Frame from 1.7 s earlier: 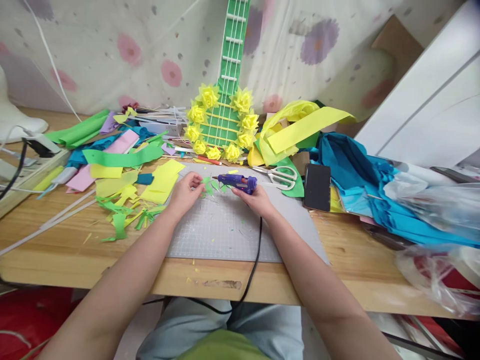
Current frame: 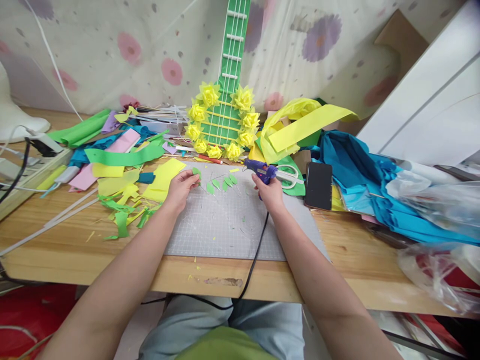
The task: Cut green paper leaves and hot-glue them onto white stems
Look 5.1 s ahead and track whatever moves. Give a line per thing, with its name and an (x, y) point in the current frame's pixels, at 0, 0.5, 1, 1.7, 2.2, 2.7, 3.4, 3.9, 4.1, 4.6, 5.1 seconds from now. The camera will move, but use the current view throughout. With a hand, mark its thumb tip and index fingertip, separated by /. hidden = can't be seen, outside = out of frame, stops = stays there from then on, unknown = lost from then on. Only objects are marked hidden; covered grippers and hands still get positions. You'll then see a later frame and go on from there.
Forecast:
blue hot glue gun: (263, 171) (264, 175) (263, 176) (263, 176) (263, 176) (263, 174) (237, 186) (234, 186) (234, 186) (233, 187) (256, 173)
green paper leaf on stem: (197, 172) (195, 172) (199, 175) (176, 165) (193, 173) (201, 177) (210, 184) (210, 184) (210, 184) (210, 185) (203, 180)
left hand: (202, 176)/(197, 175) (200, 175)/(193, 175) (203, 178)/(201, 177) (181, 168)/(175, 168) (197, 174)/(193, 175) (204, 180)/(201, 178) (207, 184)/(207, 186) (210, 183)/(208, 185) (210, 183)/(208, 186) (209, 183)/(208, 186) (203, 179)/(201, 181)
right hand: (253, 175)/(256, 180) (258, 187)/(270, 185) (207, 189)/(211, 191) (203, 195)/(205, 196) (237, 199)/(247, 204) (254, 182)/(260, 183) (229, 192)/(232, 189) (227, 193)/(231, 189) (227, 193)/(230, 189) (226, 194)/(229, 189) (248, 176)/(255, 179)

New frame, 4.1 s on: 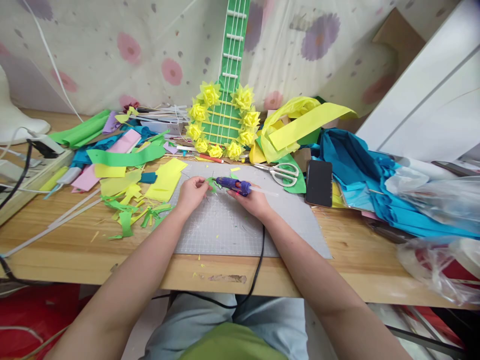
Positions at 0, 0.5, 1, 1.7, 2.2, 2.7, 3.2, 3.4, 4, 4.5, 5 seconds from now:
blue hot glue gun: (236, 185) (235, 186) (257, 171) (262, 173) stops
green paper leaf on stem: (211, 183) (212, 184) (205, 179) (178, 167) (188, 171) (190, 171) (204, 182) (208, 184) stops
left hand: (212, 182)/(210, 185) (211, 182)/(210, 185) (205, 179)/(203, 180) (177, 170)/(177, 171) (188, 174)/(188, 175) (190, 175)/(190, 176) (202, 180)/(200, 185) (206, 184)/(203, 189) (207, 186)/(204, 191) (208, 184)/(204, 191) (212, 182)/(211, 190)
right hand: (229, 192)/(232, 188) (228, 192)/(231, 188) (249, 174)/(256, 178) (247, 189)/(251, 192) (214, 171)/(210, 174) (218, 172)/(215, 172) (233, 178)/(228, 181) (233, 183)/(230, 186) (227, 184)/(224, 186) stops

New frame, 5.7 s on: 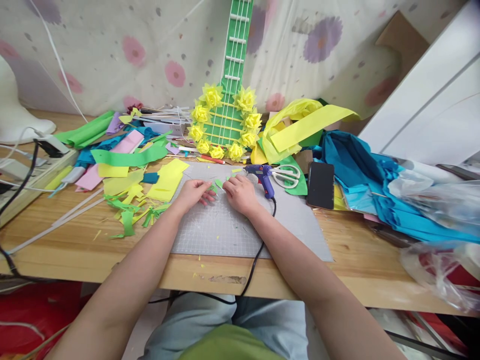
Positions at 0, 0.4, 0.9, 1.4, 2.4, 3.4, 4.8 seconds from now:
green paper leaf on stem: (213, 186) (209, 184) (199, 181) (197, 187) stops
long green paper strip: (129, 158) (129, 158) (129, 158) (129, 158) (129, 158) (122, 159) (138, 164)
narrow folded green paper strip: hidden hidden hidden hidden hidden (156, 146) (161, 115)
left hand: (213, 183)/(213, 189) (208, 177)/(206, 186) (197, 174)/(195, 173) (194, 179)/(194, 180) (176, 163)/(171, 166) (161, 163)/(162, 159) (143, 114)/(144, 113)
right hand: (227, 188)/(225, 191) (226, 188)/(224, 191) (221, 189)/(224, 187) (231, 186)/(231, 187) (238, 185)/(234, 185) (239, 185)/(235, 186) (232, 188)/(231, 190)

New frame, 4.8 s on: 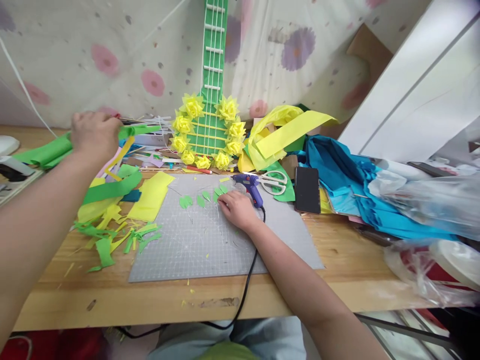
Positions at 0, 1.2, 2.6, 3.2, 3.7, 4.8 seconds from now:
long green paper strip: (113, 188) (94, 220) stops
small green paper rectangle: hidden (179, 161) (205, 181) (210, 185) (198, 189) (207, 205)
narrow folded green paper strip: (139, 130) hidden (140, 162) (147, 171) stops
right hand: (220, 201)/(219, 203) (189, 163)/(192, 168) (209, 184)/(215, 175) (212, 188)/(217, 183) (207, 197)/(211, 185) (214, 201)/(210, 201)

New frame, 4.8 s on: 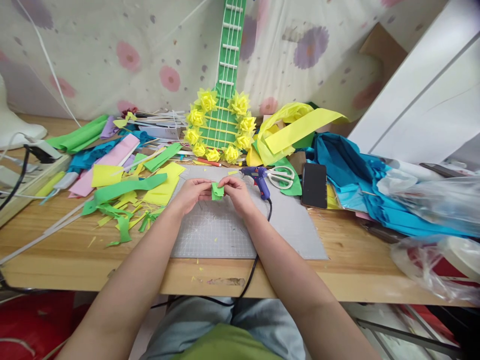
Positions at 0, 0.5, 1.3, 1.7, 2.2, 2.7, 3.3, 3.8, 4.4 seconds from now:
small green paper rectangle: (217, 191) (215, 188) (216, 188) (217, 189) (217, 187) (220, 192) (218, 187) (229, 179) (212, 180)
right hand: (224, 188)/(220, 188) (222, 183)/(219, 181) (221, 179)/(221, 178) (217, 183)/(219, 181) (218, 182)/(221, 186) (218, 185)/(222, 188) (218, 182)/(221, 186) (232, 172)/(231, 176) (216, 189)/(213, 188)

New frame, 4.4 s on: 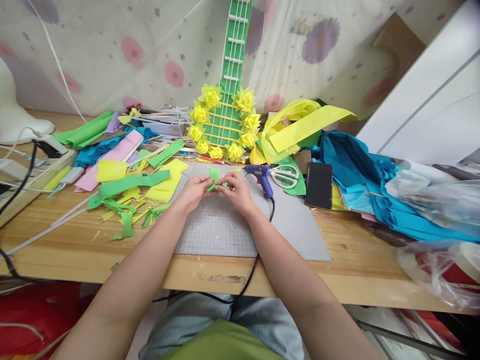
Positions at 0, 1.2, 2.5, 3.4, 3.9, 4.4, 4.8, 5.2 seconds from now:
white scissors: (282, 176) (282, 176) (282, 176) (282, 176) (282, 176) (282, 176) (281, 173) (298, 164)
small green paper rectangle: (215, 178) (218, 178) (226, 186) (227, 185) (221, 183) (207, 176) (205, 175) (202, 174)
left hand: (218, 180)/(218, 181) (219, 181)/(220, 183) (227, 183)/(221, 190) (228, 184)/(221, 185) (224, 183)/(216, 181) (209, 175)/(202, 176) (211, 176)/(205, 176) (204, 174)/(198, 175)
right hand: (219, 186)/(216, 186) (221, 183)/(223, 188) (229, 176)/(230, 181) (229, 176)/(231, 182) (223, 179)/(225, 183) (268, 189)/(270, 193) (283, 177)/(281, 172) (298, 168)/(298, 170)

